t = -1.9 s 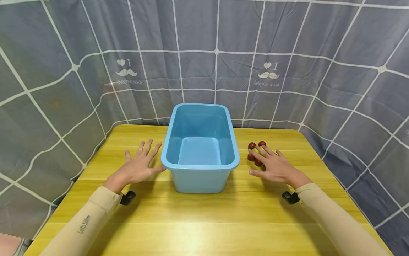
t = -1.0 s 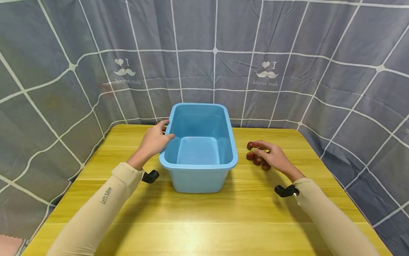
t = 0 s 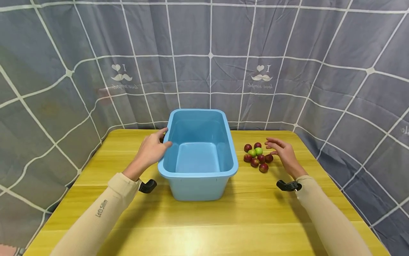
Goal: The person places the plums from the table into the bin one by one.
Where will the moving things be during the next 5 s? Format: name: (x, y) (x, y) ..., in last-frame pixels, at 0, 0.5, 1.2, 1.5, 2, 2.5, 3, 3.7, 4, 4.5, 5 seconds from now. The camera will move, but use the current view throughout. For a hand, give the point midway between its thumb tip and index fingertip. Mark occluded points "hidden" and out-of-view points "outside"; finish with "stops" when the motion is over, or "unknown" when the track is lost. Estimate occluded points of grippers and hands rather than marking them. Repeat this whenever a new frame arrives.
red plum: (269, 158) (269, 158) (269, 158) (269, 158) (269, 158) (269, 158) (269, 158) (271, 158) (272, 156) (274, 155) (275, 151)
right hand: (266, 141) (275, 144) (275, 149) (273, 152) (268, 154) (267, 156) (268, 157) (270, 156) (272, 155) (274, 154) (274, 150)

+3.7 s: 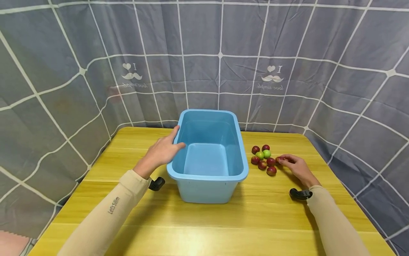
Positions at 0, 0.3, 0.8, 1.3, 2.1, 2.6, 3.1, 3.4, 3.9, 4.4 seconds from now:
red plum: (279, 161) (281, 159) (283, 158) (284, 154) (274, 138) (266, 130) (256, 124) (247, 122) (236, 119) (222, 119)
right hand: (278, 159) (280, 158) (283, 157) (283, 153) (273, 138) (264, 131) (254, 124) (246, 121) (233, 119) (219, 118)

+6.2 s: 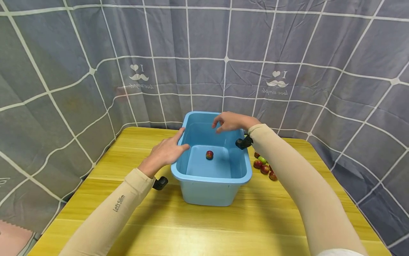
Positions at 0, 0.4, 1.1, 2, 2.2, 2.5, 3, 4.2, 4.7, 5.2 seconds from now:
right hand: (212, 131) (222, 131) (244, 129) (266, 137) (269, 140) (273, 143) (278, 151) (276, 163) (274, 164) (273, 165)

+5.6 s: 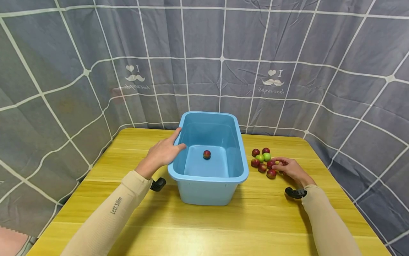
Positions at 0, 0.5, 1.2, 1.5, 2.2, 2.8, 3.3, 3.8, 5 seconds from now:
red plum: (271, 164) (271, 165) (273, 160) (273, 158) (274, 151) (271, 144) (269, 139) (262, 133) (237, 128)
right hand: (270, 164) (271, 164) (272, 161) (273, 158) (274, 152) (270, 144) (268, 138) (261, 133) (235, 129)

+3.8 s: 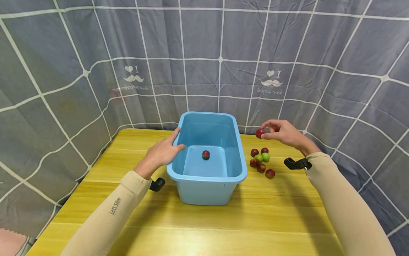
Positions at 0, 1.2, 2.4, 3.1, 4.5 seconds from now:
red plum: (260, 133) (236, 129) (209, 136) (207, 140) (214, 163)
right hand: (260, 133) (234, 129) (207, 137) (204, 140) (248, 136)

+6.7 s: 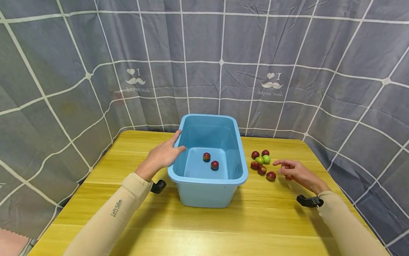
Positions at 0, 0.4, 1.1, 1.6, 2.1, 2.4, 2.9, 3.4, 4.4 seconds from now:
red plum: (271, 176) (271, 176) (271, 176) (271, 176) (272, 176) (272, 175) (272, 171) (271, 163) (260, 143)
right hand: (274, 169) (274, 172) (271, 175) (271, 176) (271, 176) (272, 175) (272, 172) (270, 164) (259, 143)

